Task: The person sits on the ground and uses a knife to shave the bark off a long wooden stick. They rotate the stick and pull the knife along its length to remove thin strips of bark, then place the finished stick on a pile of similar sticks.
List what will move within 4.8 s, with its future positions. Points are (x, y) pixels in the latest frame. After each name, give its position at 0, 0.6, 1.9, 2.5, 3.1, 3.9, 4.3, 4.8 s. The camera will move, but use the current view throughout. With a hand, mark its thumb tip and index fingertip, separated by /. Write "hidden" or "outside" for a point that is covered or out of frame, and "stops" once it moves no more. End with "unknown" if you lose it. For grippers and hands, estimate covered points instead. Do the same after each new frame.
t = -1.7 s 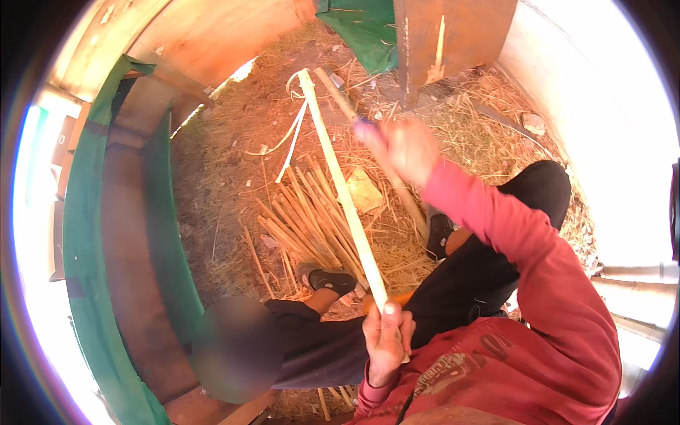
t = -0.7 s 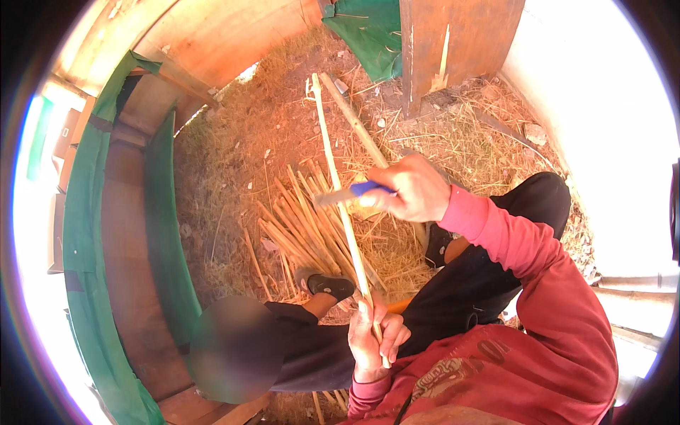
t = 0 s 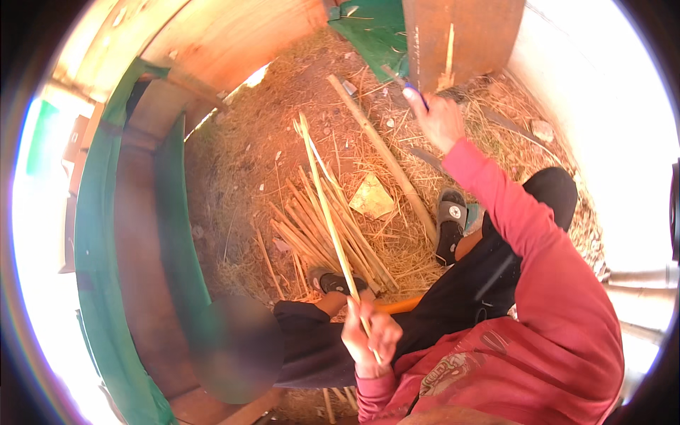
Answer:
long pale wooden stick: (334, 235) (346, 224) (338, 243) (350, 218) (342, 226) (376, 216) (328, 227) (334, 222)
blue-handled knife: (405, 85) (351, 205) (400, 83) (358, 197) (402, 102) (399, 103) (369, 187) (355, 231)
left hand: (343, 300)/(362, 319) (355, 292)/(375, 315) (359, 313)/(366, 335) (365, 297)/(381, 323) (362, 301)/(380, 326) (390, 321)/(399, 345) (355, 302)/(377, 327) (368, 305)/(387, 330)
right hand: (401, 105)/(410, 112) (359, 214)/(382, 197) (401, 99)/(419, 115) (366, 211)/(387, 199) (402, 116)/(417, 135) (397, 118)/(407, 116) (377, 191)/(381, 197) (363, 241)/(386, 224)

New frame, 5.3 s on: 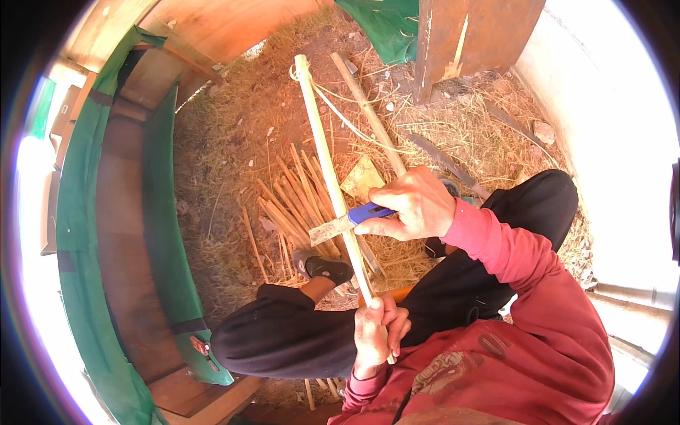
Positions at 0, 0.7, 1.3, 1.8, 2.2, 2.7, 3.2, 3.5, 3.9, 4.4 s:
long pale wooden stick: (339, 206) (334, 206) (321, 209) (350, 203) (322, 223) (359, 197) (366, 207) (341, 198) (325, 206) (332, 207)
blue-handled knife: (352, 218) (386, 159) (391, 148) (361, 193) (425, 89) (376, 126) (396, 116) (365, 190) (407, 122) (351, 208)
left hand: (366, 297)/(382, 326) (359, 298)/(378, 325) (345, 303)/(364, 330) (352, 299)/(375, 332) (332, 298)/(354, 328) (355, 304)/(372, 342) (358, 302)/(396, 297) (357, 293)/(384, 289) (347, 295)/(372, 296) (353, 285)/(374, 287)
right hand: (361, 230)/(389, 212) (394, 166)/(416, 181) (397, 146)/(420, 161) (371, 206)/(392, 193) (421, 98)/(432, 120) (382, 143)/(395, 141) (405, 120)/(421, 157) (375, 203)/(390, 193) (408, 126)/(418, 140) (360, 218)/(384, 209)

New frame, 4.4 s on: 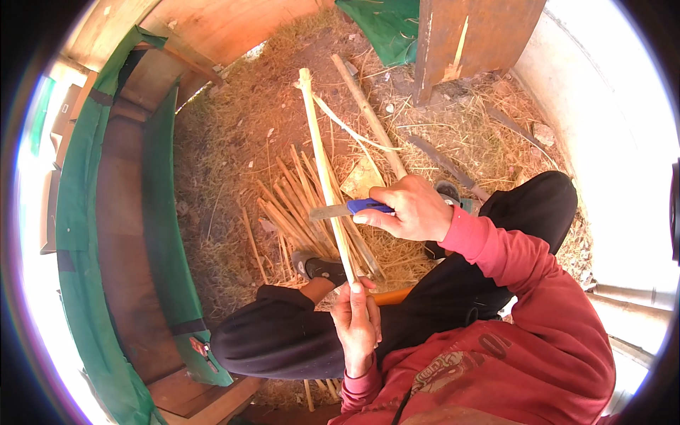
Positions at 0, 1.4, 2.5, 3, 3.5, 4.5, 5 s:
long pale wooden stick: (331, 206) (328, 212) (337, 200) (336, 222) (338, 205) (309, 134) (308, 167)
blue-handled knife: (351, 207) (357, 208) (356, 214) (416, 92) (357, 223) (319, 139) (365, 14)
left hand: (353, 285)/(374, 287) (353, 282)/(368, 290) (369, 289)/(376, 289) (357, 295)/(367, 297) (362, 273)/(372, 281) (314, 222)/(331, 250) (319, 228)/(330, 254)
right hand: (359, 217)/(383, 209) (366, 219)/(381, 210) (364, 229)/(387, 215) (406, 115)/(419, 126) (364, 232)/(388, 217) (348, 157)/(367, 133) (371, 39)/(387, 36)

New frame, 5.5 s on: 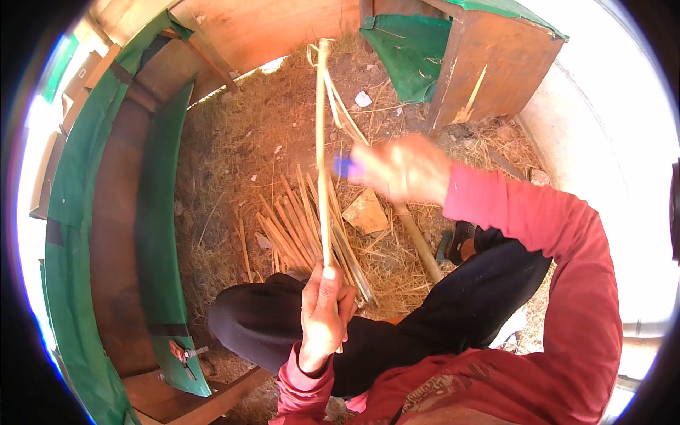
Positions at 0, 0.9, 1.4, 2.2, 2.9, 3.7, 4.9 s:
long pale wooden stick: (322, 191) (320, 180) (326, 179) (314, 188) (294, 187) (300, 174) (332, 187)
blue-handled knife: (339, 167) (337, 184) (332, 167) (322, 197) (352, 101) (344, 117) (336, 168)
left hand: (328, 265)/(345, 286) (348, 261)/(353, 267) (345, 257)/(356, 265) (317, 254)/(347, 273) (296, 234)/(322, 256) (299, 228)/(324, 255) (338, 239)/(348, 271)
right hand: (367, 154)/(374, 139) (356, 180)/(362, 157) (354, 176)/(361, 154) (344, 211)/(353, 186) (358, 117)/(373, 111) (355, 132)/(367, 118) (353, 175)/(360, 157)

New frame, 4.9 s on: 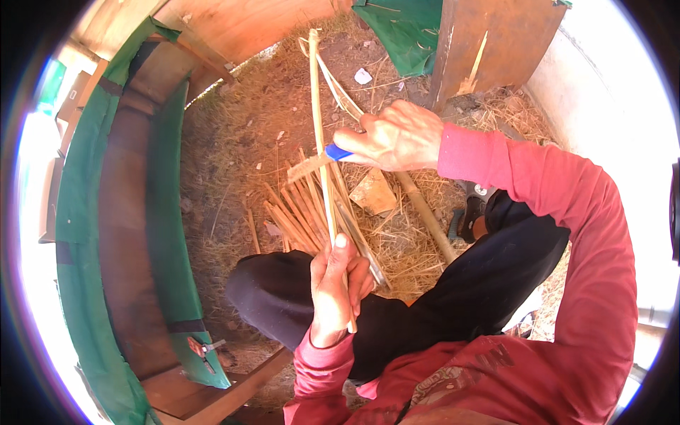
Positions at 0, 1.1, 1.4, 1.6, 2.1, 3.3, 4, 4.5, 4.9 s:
long pale wooden stick: (324, 176) (320, 164) (314, 166) (329, 158) (304, 156) (310, 162) (319, 159) (315, 150) (312, 165)
blue-handled knife: (329, 154) (357, 68) (324, 176) (359, 43) (351, 55) (326, 159) (340, 43) (361, 7) (320, 153)
left hand: (334, 231)/(347, 264) (338, 254)/(352, 284) (325, 260)/(346, 292) (343, 264)/(357, 291) (342, 261)/(354, 284) (356, 274)/(361, 287) (357, 276)/(366, 288) (350, 277)/(358, 294) (334, 276)/(349, 300)
right hand: (348, 160)/(354, 140) (371, 88)/(385, 77) (348, 174)/(367, 154) (365, 64)/(385, 65) (361, 87)/(381, 84) (348, 165)/(359, 140) (349, 59)/(369, 60) (370, 25)/(388, 31) (342, 154)/(358, 132)

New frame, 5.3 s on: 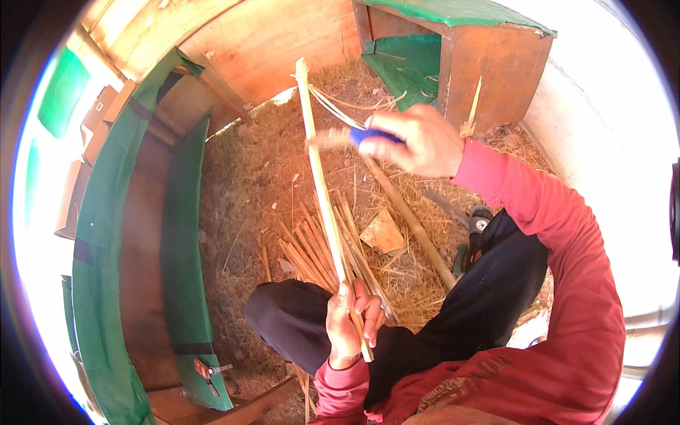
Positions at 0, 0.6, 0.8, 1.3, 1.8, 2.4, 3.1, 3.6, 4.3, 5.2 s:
long pale wooden stick: (325, 207) (320, 201) (324, 209) (325, 189) (324, 199) (364, 244) (375, 261) (405, 266) (397, 267) (393, 258)
blue-handled knife: (353, 136) (359, 114) (346, 173) (351, 196) (370, 204) (366, 188) (371, 206) (398, 155) (398, 147) (385, 186)
left hand: (334, 282)/(357, 310) (330, 289)/(360, 314) (328, 287)/(375, 283) (335, 276)/(363, 263) (334, 278)/(363, 307) (364, 282)/(381, 306) (377, 310)/(397, 341) (394, 308)/(412, 338) stops
right hand: (364, 152)/(379, 142) (369, 129)/(384, 124) (363, 184)/(377, 165) (374, 207)/(382, 181) (392, 225)/(405, 194) (375, 199)/(391, 182) (378, 215)/(393, 194) (401, 155)/(409, 172) (401, 161)/(418, 141) (396, 196)/(412, 181)

